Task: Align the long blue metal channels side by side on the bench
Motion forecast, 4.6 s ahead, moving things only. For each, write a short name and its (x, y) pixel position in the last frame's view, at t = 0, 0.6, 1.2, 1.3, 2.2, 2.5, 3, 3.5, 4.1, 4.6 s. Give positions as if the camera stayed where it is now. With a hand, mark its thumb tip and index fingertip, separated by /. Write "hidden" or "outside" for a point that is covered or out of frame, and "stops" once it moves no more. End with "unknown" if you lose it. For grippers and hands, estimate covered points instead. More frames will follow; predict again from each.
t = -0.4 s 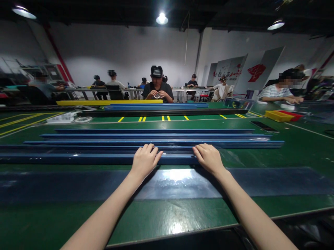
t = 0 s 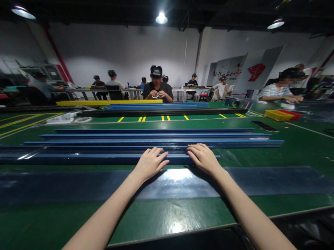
long blue metal channel: (111, 157) (110, 157) (110, 157) (110, 157) (115, 157) (118, 155) stops
left hand: (168, 161)/(168, 154) (167, 158)/(166, 152) (167, 156)/(162, 156) (164, 154)/(158, 155) (181, 161)/(178, 155) (192, 161)/(189, 156) (186, 161)/(189, 153) (182, 160)/(180, 157) stops
right hand: (189, 152)/(186, 151) (193, 149)/(194, 152) (193, 149)/(191, 150) (195, 147)/(194, 150) (215, 140)/(210, 145) (216, 141)/(216, 147) (212, 148)/(214, 154) stops

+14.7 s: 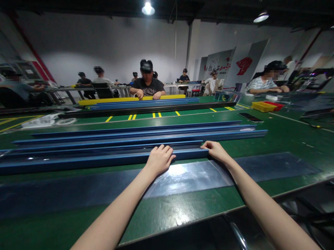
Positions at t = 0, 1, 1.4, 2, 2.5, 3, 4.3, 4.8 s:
left hand: (175, 156)/(170, 154) (174, 155)/(169, 154) (174, 156)/(169, 154) (174, 156)/(170, 153) (168, 159)/(163, 153) (167, 159)/(162, 156) (168, 158)/(162, 156) (168, 158)/(165, 153)
right hand: (202, 148)/(203, 150) (204, 143)/(204, 147) (195, 144)/(198, 150) (183, 144)/(186, 149) (190, 144)/(193, 148) (197, 142)/(200, 148) (196, 143)/(200, 149) (187, 151)/(188, 151)

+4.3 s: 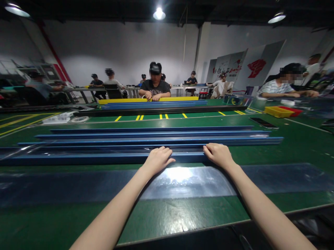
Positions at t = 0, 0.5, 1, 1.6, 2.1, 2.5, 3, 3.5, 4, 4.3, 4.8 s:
long blue metal channel: (116, 156) (117, 156) (116, 156) (116, 156) (116, 157) (116, 157) (116, 156) (116, 156) (121, 157) (125, 156) (125, 156)
right hand: (204, 147)/(207, 153) (194, 155)/(195, 155) (193, 156)/(193, 154) (193, 156)/(195, 155) (194, 155)/(197, 156) (194, 155)/(198, 157) (194, 155)/(198, 156) (193, 156)/(198, 157) (204, 155)/(210, 156) (210, 154)/(216, 156) (194, 157)/(199, 156)

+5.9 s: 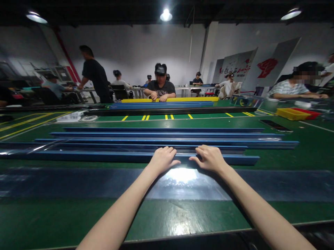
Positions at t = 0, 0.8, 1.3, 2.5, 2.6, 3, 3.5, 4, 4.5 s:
long blue metal channel: (131, 155) (138, 155) (138, 155) (138, 155) (138, 155) (138, 155) (138, 155) (138, 155) (149, 155)
right hand: (190, 156)/(199, 157) (202, 156)/(210, 158) (202, 156)/(210, 157) (202, 156)/(210, 158) (202, 156)/(210, 158) (201, 157)/(209, 157) (192, 159)/(197, 156) (192, 157)/(198, 156) (206, 156)/(213, 157)

